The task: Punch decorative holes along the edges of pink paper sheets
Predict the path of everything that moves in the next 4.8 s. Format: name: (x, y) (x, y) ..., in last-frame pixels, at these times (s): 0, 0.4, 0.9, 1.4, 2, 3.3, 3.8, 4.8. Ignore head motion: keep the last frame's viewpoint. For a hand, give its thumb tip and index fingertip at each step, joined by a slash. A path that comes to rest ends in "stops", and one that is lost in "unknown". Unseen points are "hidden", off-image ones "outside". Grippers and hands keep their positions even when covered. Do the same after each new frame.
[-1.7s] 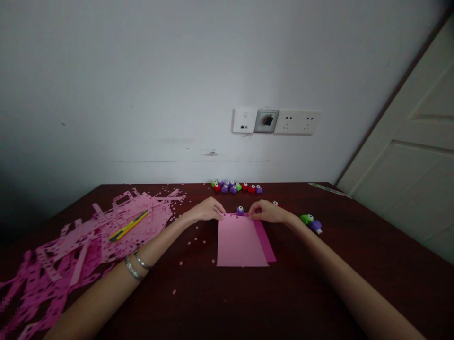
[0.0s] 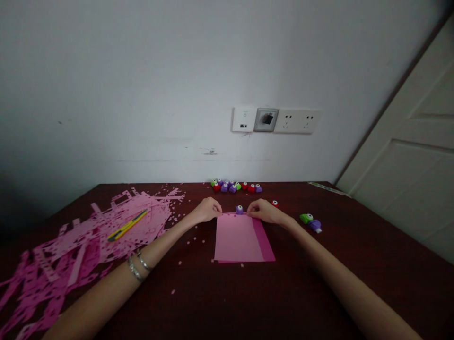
purple craft punch: (239, 210) (239, 210) (239, 210) (239, 210) (239, 210) (239, 209) (239, 210) (259, 203)
left hand: (221, 214)/(223, 216) (221, 214)/(223, 215) (220, 212)/(223, 213) (220, 210)/(222, 213) (220, 208)/(222, 209) (236, 207)/(235, 210) (240, 217)/(240, 214) (248, 271)/(249, 241)
right hand: (248, 214)/(248, 217) (249, 212)/(248, 215) (249, 211)/(247, 214) (250, 211)/(247, 214) (248, 208)/(246, 210) (241, 208)/(253, 212) (240, 206)/(244, 205) (259, 206)/(261, 203)

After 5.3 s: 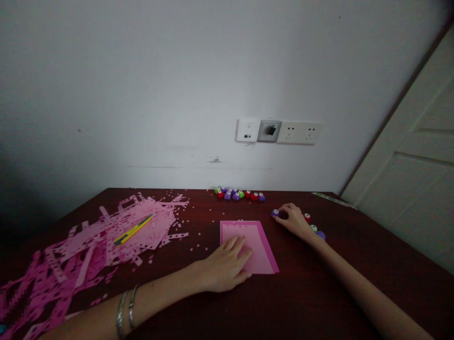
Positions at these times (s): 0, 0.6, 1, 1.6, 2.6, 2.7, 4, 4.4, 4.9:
red craft punch: (220, 195) (220, 195) (220, 195) (222, 195) (238, 199) (240, 199) (244, 219) stops
left hand: (252, 277)/(253, 252) (216, 195)/(214, 198) (221, 196)/(218, 197) (224, 195)/(220, 198) (237, 204)/(236, 200) (239, 204)/(237, 202) (254, 263)/(253, 245) (239, 235)/(234, 229) (238, 230)/(236, 227)
right hand: (275, 216)/(278, 213) (255, 205)/(253, 204) (248, 211)/(245, 211) (248, 207)/(244, 205) (239, 203)/(239, 199) (239, 203)/(240, 197) (247, 222)/(246, 213) (255, 226)/(252, 224) (254, 227)/(254, 228)

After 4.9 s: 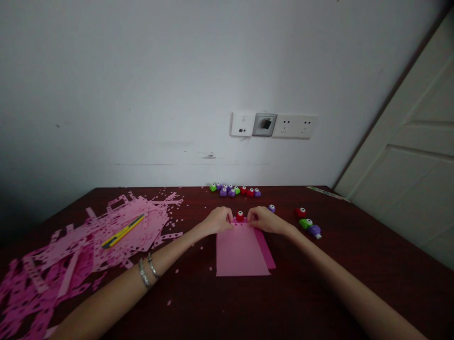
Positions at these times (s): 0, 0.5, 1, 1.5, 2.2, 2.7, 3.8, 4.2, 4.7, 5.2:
light pink paper sheet: (240, 249) (236, 247) (233, 246) (231, 246) (230, 245) (232, 244) (231, 240) stops
left hand: (233, 227)/(232, 224) (227, 220)/(231, 222) (228, 218)/(230, 221) (226, 218)/(229, 220) (225, 217)/(229, 219) (226, 218)/(229, 220) (227, 210)/(226, 213) (243, 210)/(237, 214) (244, 217)/(235, 219) (241, 217)/(235, 218)
right hand: (250, 223)/(250, 225) (249, 221)/(247, 221) (252, 220)/(248, 220) (251, 221)/(248, 221) (251, 219)/(248, 219) (252, 218)/(247, 217) (249, 212)/(249, 212) (242, 212)/(248, 217) (242, 214)/(254, 219) (242, 214)/(252, 220)

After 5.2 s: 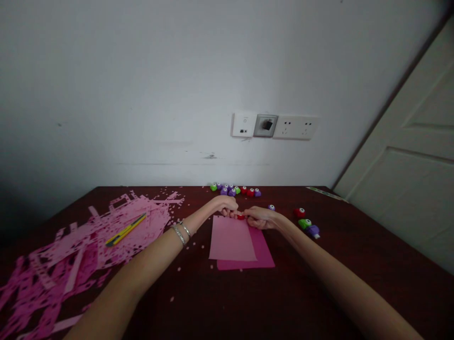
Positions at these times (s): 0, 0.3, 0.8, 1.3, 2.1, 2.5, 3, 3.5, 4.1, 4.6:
light pink paper sheet: (231, 238) (231, 238) (235, 238) (236, 238) (231, 250) (233, 250) (233, 251) (233, 251) (233, 251) (238, 248)
red craft punch: (240, 216) (241, 217) (243, 212) (245, 213) (241, 222) (241, 223) (240, 222) (241, 221) (256, 209) (268, 208)
left hand: (242, 217)/(236, 218) (239, 210)/(233, 218) (242, 262)/(240, 235) (243, 264)/(242, 238) (248, 270)/(250, 247) (248, 262)/(246, 238) (247, 262)/(247, 238) (247, 261)/(247, 238) (247, 266)/(245, 245) (252, 267)/(251, 241)
right hand: (243, 214)/(252, 220) (244, 212)/(250, 219) (240, 217)/(241, 213) (244, 218)/(244, 213) (244, 227)/(240, 222) (244, 227)/(240, 222) (244, 227)/(239, 221) (244, 223)/(240, 221) (255, 211)/(254, 208) (267, 210)/(268, 207)

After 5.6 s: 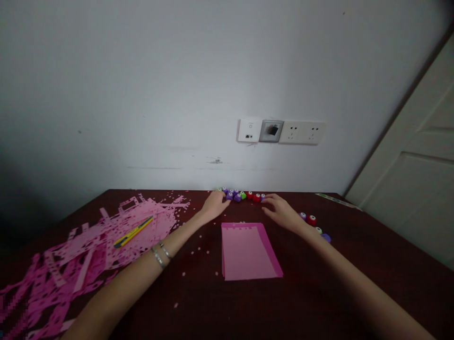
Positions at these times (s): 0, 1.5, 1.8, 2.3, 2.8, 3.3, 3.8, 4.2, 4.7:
purple craft punch: (229, 195) (236, 214) (238, 216) (250, 215) (248, 221) stops
left hand: (231, 201)/(227, 201) (238, 216)/(238, 215) (240, 219)/(240, 217) (243, 220)/(245, 220) unknown
right hand: (264, 209)/(260, 204) (245, 216)/(240, 210) (243, 221)/(238, 213) (254, 220)/(251, 215) (252, 224)/(248, 219) (259, 224)/(257, 223) (257, 229)/(255, 230) (256, 227)/(255, 230) (256, 223)/(254, 221)

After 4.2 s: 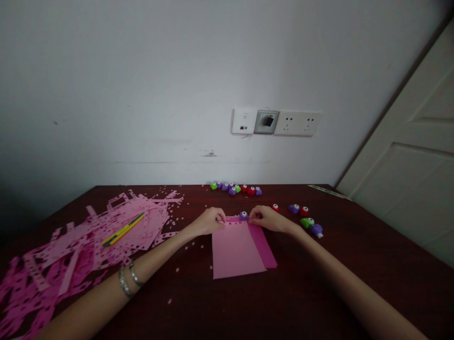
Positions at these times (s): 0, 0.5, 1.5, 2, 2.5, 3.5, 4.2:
purple craft punch: (243, 216) (243, 216) (243, 216) (242, 216) (242, 216) (243, 216) (252, 210)
left hand: (224, 227)/(226, 224) (244, 246)/(244, 225) (250, 257)/(247, 231) unknown
right hand: (251, 220)/(250, 223) (251, 216)/(248, 214) (249, 216)/(242, 209) (243, 214)/(241, 212) (243, 216)/(243, 213) (245, 217)/(243, 210) (254, 210)/(252, 209)

